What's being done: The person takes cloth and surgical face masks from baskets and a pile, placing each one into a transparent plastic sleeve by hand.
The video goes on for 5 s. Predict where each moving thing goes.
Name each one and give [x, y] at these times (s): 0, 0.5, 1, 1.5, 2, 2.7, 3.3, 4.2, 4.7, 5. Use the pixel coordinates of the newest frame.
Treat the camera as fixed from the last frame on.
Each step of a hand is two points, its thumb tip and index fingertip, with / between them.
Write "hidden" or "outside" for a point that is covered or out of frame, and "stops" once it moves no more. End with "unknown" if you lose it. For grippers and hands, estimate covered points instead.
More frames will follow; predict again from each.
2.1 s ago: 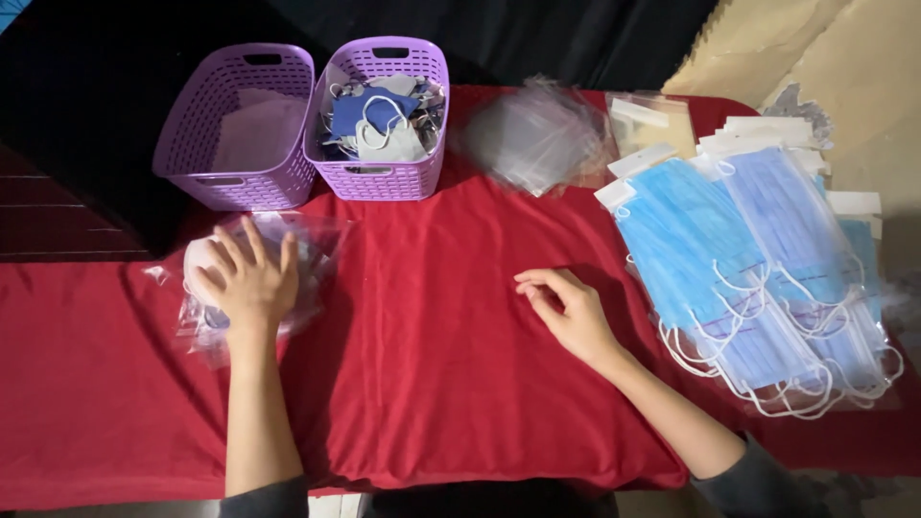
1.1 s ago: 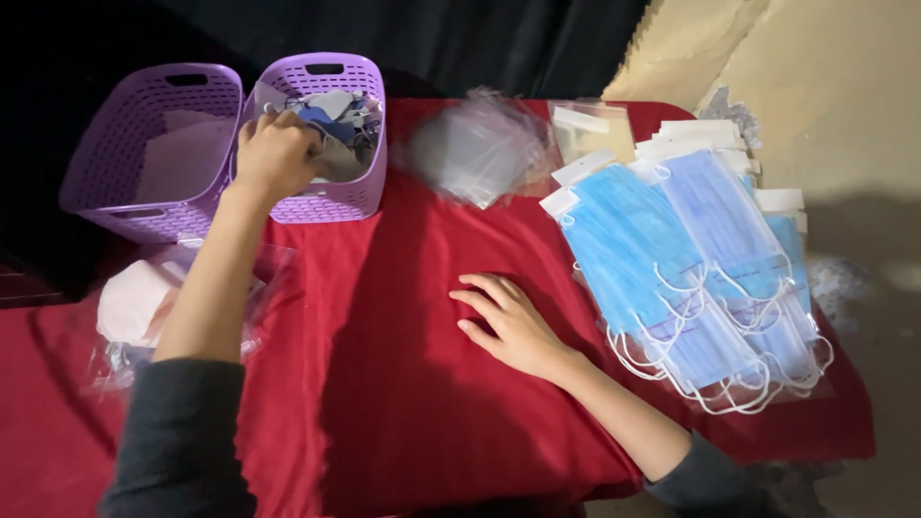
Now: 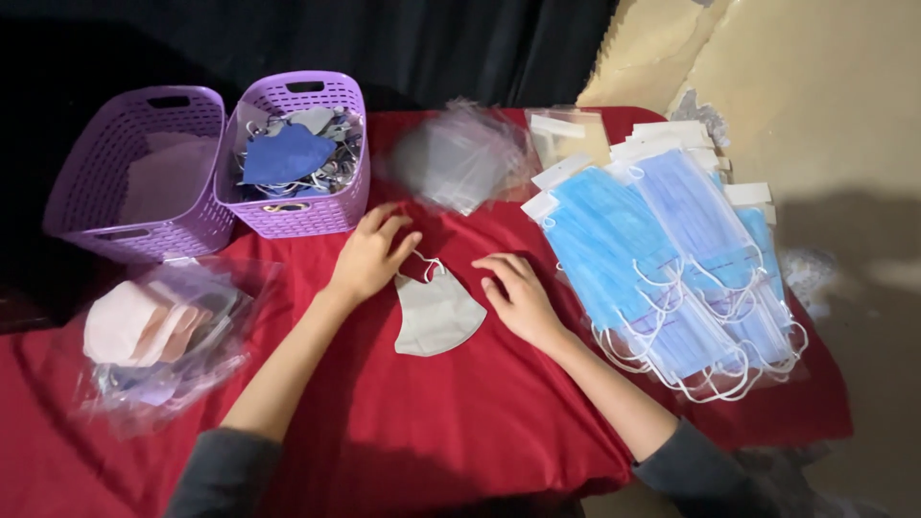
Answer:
transparent plastic sleeve: hidden hidden [427, 134] [438, 188] [438, 162] [453, 284] [429, 292] [441, 299] [461, 302] [475, 310]
left hand: [418, 236]/[410, 222] [433, 175]/[424, 159] [412, 158]/[417, 136] [446, 162]/[430, 162] [430, 141]/[428, 120] [404, 288]/[436, 294] [417, 306]/[424, 294] [424, 311]/[425, 309] [440, 332]/[438, 307] [426, 313]/[391, 258]
right hand: [488, 280]/[474, 264] [481, 286]/[472, 265] [479, 288]/[471, 264] [479, 289]/[471, 264] [479, 291]/[470, 265] [478, 278]/[469, 254] [478, 287]/[474, 288] [482, 284]/[476, 263] [454, 323]/[436, 307] [464, 313]/[441, 290]

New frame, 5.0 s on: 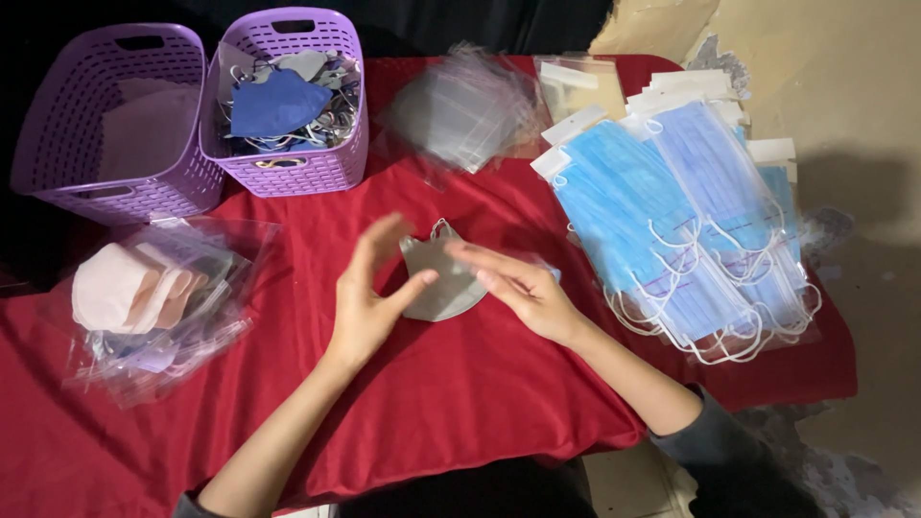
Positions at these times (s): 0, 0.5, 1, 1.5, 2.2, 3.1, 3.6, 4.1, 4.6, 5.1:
light grey cloth mask: [442, 281] [442, 281] [442, 281] [435, 281] [499, 258] [486, 302] [480, 278] [464, 298] [478, 263] [475, 263]
transparent plastic sleeve: [489, 270] [447, 262] [344, 223] [321, 212] [326, 212] [326, 216] [329, 219] [334, 218] [369, 226] [430, 256]
left hand: [437, 274]/[399, 216] [430, 275]/[445, 243] [312, 216]/[327, 188] [280, 206]/[296, 184] [285, 207]/[302, 184] [290, 208]/[307, 187] [292, 208]/[309, 189] [301, 214]/[317, 191] [339, 223]/[360, 197] [402, 256]/[413, 225]
right hand: [478, 274]/[453, 250] [448, 310]/[440, 295] [471, 272]/[454, 246] [468, 292]/[478, 266] [517, 222]/[524, 192] [471, 296]/[463, 283] [488, 295]/[476, 224] [468, 302]/[463, 285] [482, 279]/[480, 252] [482, 275]/[478, 249]

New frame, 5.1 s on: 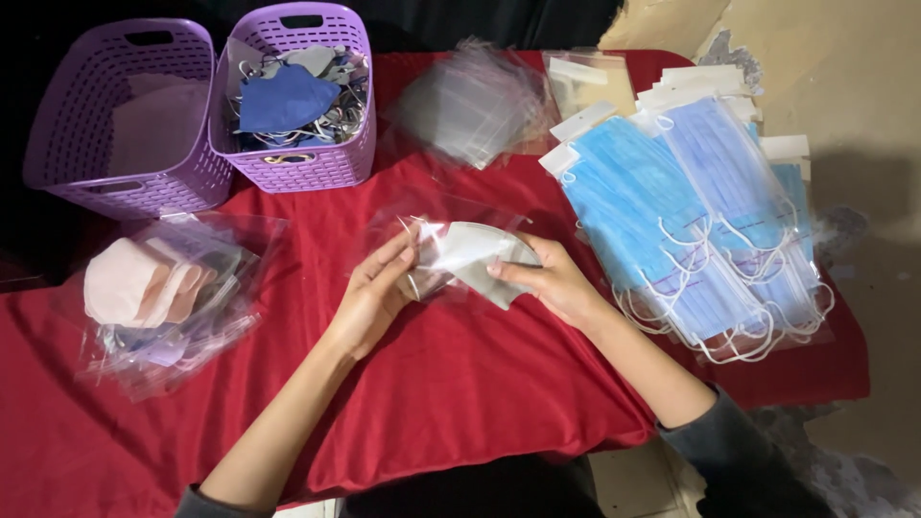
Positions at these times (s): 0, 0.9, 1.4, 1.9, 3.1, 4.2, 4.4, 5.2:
light grey cloth mask: [484, 259] [475, 268] [461, 247] [450, 249] [456, 248] [449, 251] [449, 255] [133, 213]
transparent plastic sleeve: [439, 252] [454, 262] [448, 237] [447, 237] [451, 242] [453, 246] [458, 250] [121, 214]
left hand: [411, 251]/[422, 221] [448, 280]/[448, 251] [438, 276]/[435, 245] [439, 275]/[437, 246] [449, 276]/[451, 249] [449, 270]/[451, 267] [456, 274]/[455, 272] [101, 216]/[66, 216]
right hand: [490, 271]/[487, 245] [486, 272]/[483, 248] [490, 277]/[482, 258] [489, 267]/[481, 260] [488, 266]/[476, 264] [478, 274]/[473, 266] [481, 274]/[474, 267] [480, 273]/[465, 263]

